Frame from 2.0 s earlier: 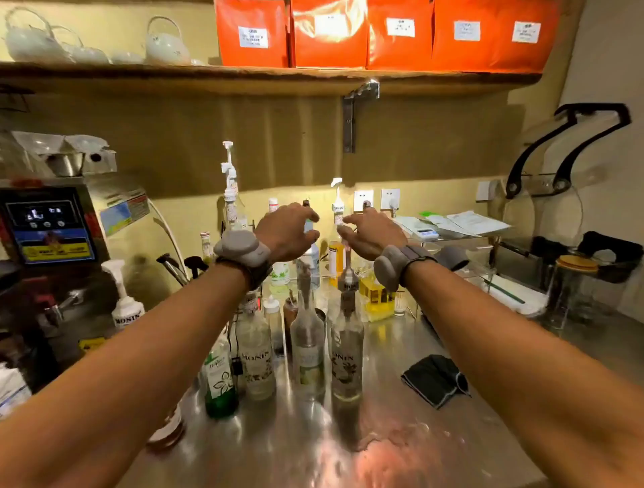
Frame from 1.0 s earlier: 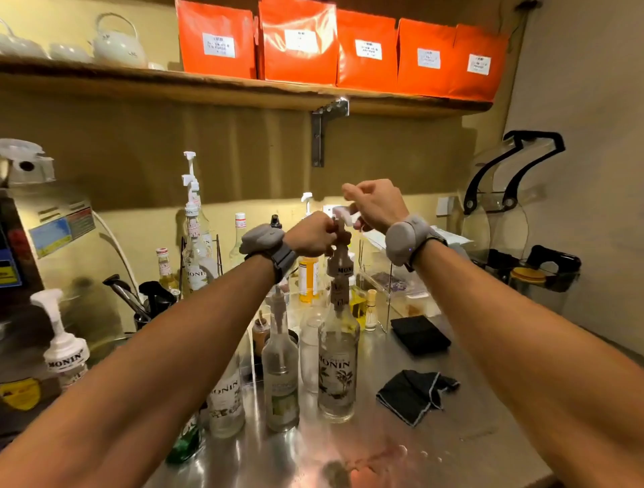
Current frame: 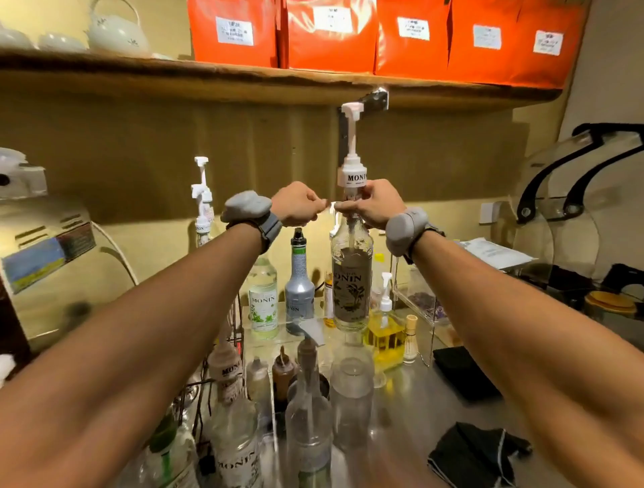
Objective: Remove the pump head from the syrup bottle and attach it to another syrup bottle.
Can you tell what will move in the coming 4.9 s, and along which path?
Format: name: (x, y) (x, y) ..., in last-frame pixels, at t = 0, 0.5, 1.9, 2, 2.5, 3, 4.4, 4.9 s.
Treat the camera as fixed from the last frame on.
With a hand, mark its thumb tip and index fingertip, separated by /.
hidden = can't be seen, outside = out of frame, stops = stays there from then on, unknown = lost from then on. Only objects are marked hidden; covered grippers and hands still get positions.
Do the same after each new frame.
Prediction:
clear Monin pump bottle with flower label: (352, 267) (347, 271) (347, 323) stops
frosted pump bottle with pale label: (309, 428) (309, 428) (309, 428) (309, 428) (309, 428) (313, 429) (315, 284) (311, 296)
left hand: (328, 199)/(324, 216) (333, 237)/(323, 244) (335, 268)/(323, 272) (335, 268)/(323, 272) (333, 257)/(320, 264) (289, 296)/(284, 299) (311, 235)/(299, 240) (298, 251)/(288, 255)
right hand: (332, 206)/(341, 199) (336, 232)/(341, 230) (339, 293)/(342, 290) (340, 295)/(343, 290) (344, 278)/(347, 274) (297, 335)/(310, 340) (307, 236)/(318, 230) (302, 265)/(311, 256)

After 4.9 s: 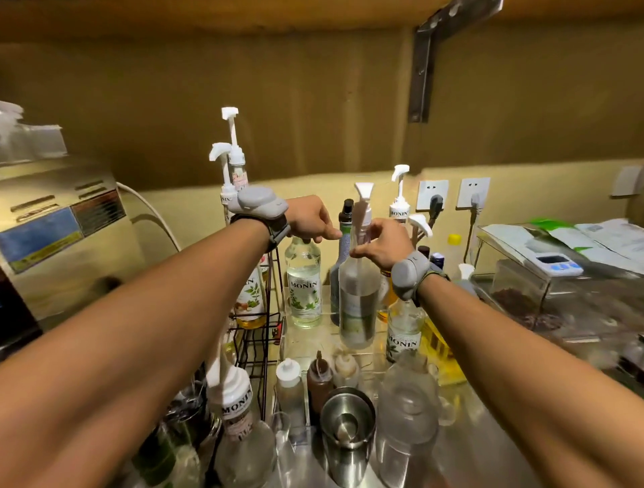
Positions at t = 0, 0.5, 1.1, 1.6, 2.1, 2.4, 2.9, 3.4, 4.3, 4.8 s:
frosted pump bottle with pale label: (359, 292) (354, 317) (354, 320) (342, 337) stops
clear Monin pump bottle with pale syrup: (245, 455) (245, 455) (245, 455) (245, 455) outside outside (255, 403) (293, 272) (301, 317) (302, 325)
left hand: (343, 235)/(331, 238) (339, 240)/(327, 244) (326, 233)/(314, 237) (229, 260)/(228, 269) (189, 378)/(214, 341) (209, 321)/(230, 322) (201, 159)/(227, 180) (249, 185)/(245, 201) (275, 237)/(268, 246) (268, 238)/(263, 247)
right hand: (348, 254)/(361, 243) (345, 290)/(358, 284) (351, 289)/(368, 287) (235, 279)/(261, 294) (187, 355)/(207, 373) (166, 233)/(187, 294) (196, 339)/(221, 327) (264, 206)/(275, 195) (289, 290)/(295, 277) (297, 304)/(301, 292)

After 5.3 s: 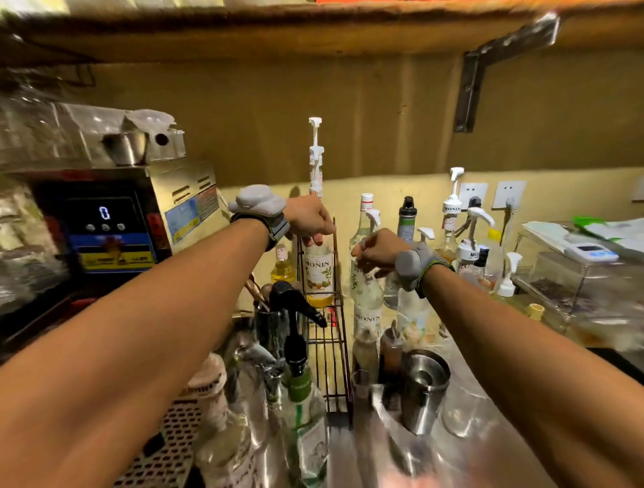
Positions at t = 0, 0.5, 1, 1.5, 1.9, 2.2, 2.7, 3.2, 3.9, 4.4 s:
green syrup bottle with black pump: (305, 428) (305, 417) (303, 329) (314, 284) (320, 300) (320, 306) (320, 300) (315, 307) stops
Monin pump bottle with amber syrup: (223, 448) (223, 448) (223, 448) (223, 448) (223, 448) (223, 448) (223, 448) (223, 448) (243, 438) (294, 362)
left hand: (333, 227)/(328, 236) (266, 290)/(283, 281) (284, 215)/(291, 216) (290, 217)/(284, 224) (290, 228)/(286, 234) (293, 234)/(287, 240) (270, 241)/(267, 244) (191, 326)/(210, 323) (215, 308)/(229, 311) (266, 202)/(280, 207)
right hand: (358, 255)/(358, 260) (266, 288)/(284, 297) (289, 226)/(293, 230) (294, 248)/(304, 229) (304, 264)/(314, 247) (306, 272)/(318, 253) (302, 275)/(322, 267) (175, 286)/(159, 307) (213, 246)/(214, 282) (257, 295)/(268, 290)

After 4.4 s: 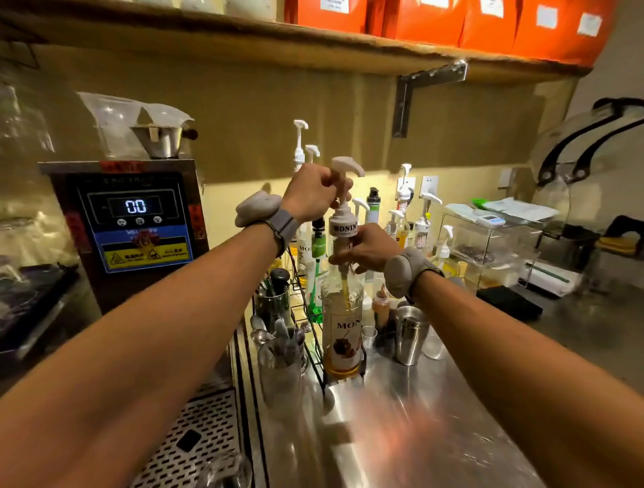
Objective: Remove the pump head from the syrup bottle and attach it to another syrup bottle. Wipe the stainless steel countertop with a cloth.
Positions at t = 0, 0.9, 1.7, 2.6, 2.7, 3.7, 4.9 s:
Monin pump bottle with amber syrup: (342, 314) (335, 320) (338, 330) stops
dark cloth with light edging: hidden hidden (531, 354) (531, 354) (531, 354) (541, 311) (506, 344)
left hand: (340, 185)/(347, 189) (324, 255)/(319, 258) (386, 322)/(384, 326) (561, 381)/(551, 378) (555, 373)/(548, 371) (525, 313)/(522, 312) (489, 319)/(488, 325)
right hand: (328, 259)/(335, 254) (329, 282)/(335, 278) (399, 317)/(401, 318) (574, 378)/(565, 372) (571, 374)/(562, 368) (554, 298)/(551, 300) (489, 341)/(474, 331)

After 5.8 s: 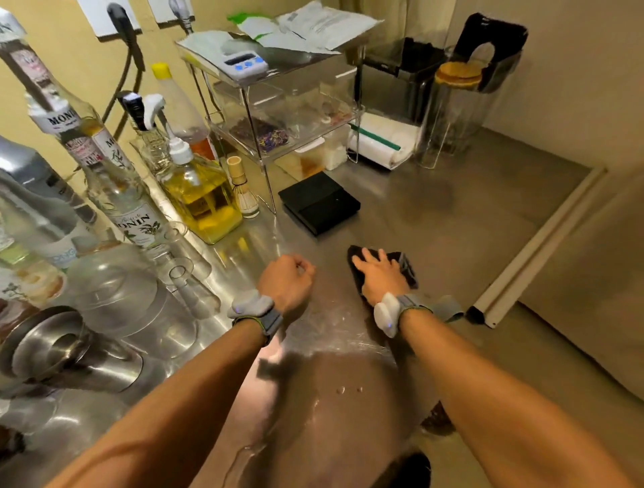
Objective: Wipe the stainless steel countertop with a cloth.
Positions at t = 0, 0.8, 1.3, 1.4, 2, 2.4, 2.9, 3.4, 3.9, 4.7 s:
dark cloth with light edging: (381, 270) (392, 307) (435, 303) (384, 313) (424, 328) (367, 346) (404, 347) (309, 351) (321, 299) (258, 297)
left hand: (313, 265)/(312, 278) (356, 285)/(354, 297) (344, 291)/(341, 304) (340, 289)/(337, 301) (344, 303)/(339, 319) (332, 305)/(324, 320) (302, 326)/(295, 346) (259, 338)/(256, 349) (256, 326)/(252, 336) (222, 345)/(223, 353)
right hand: (369, 280)/(351, 251) (388, 325)/(364, 295) (424, 315)/(405, 284) (372, 330)/(351, 302) (409, 342)/(390, 305) (360, 369)/(335, 332) (399, 361)/(374, 326) (303, 359)/(286, 340) (327, 305)/(325, 293) (265, 294)/(256, 282)

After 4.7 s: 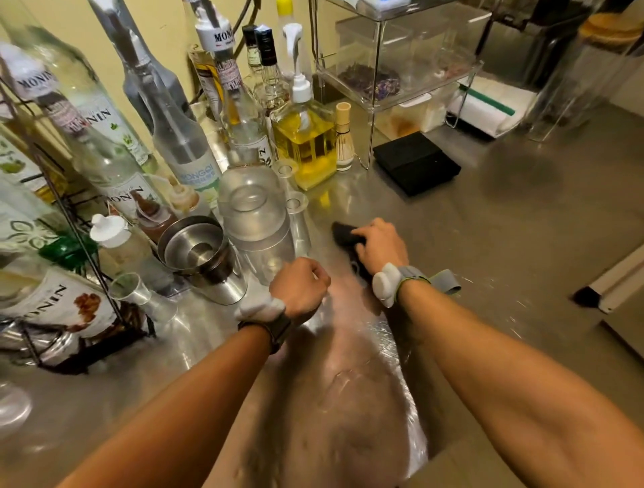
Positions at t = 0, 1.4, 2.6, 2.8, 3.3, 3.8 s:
dark cloth with light edging: (354, 244) (441, 322) (317, 303) (361, 281) (312, 306) (312, 319)
left hand: (326, 280)/(328, 286) (369, 301)/(364, 310) (280, 327)/(280, 333) (266, 329)/(267, 335) (258, 334)/(260, 339) (313, 340)/(327, 319)
right hand: (362, 242)/(352, 230) (457, 329)/(440, 309) (329, 316)/(320, 297) (363, 295)/(362, 281) (316, 313)/(314, 291) (365, 316)/(362, 324)

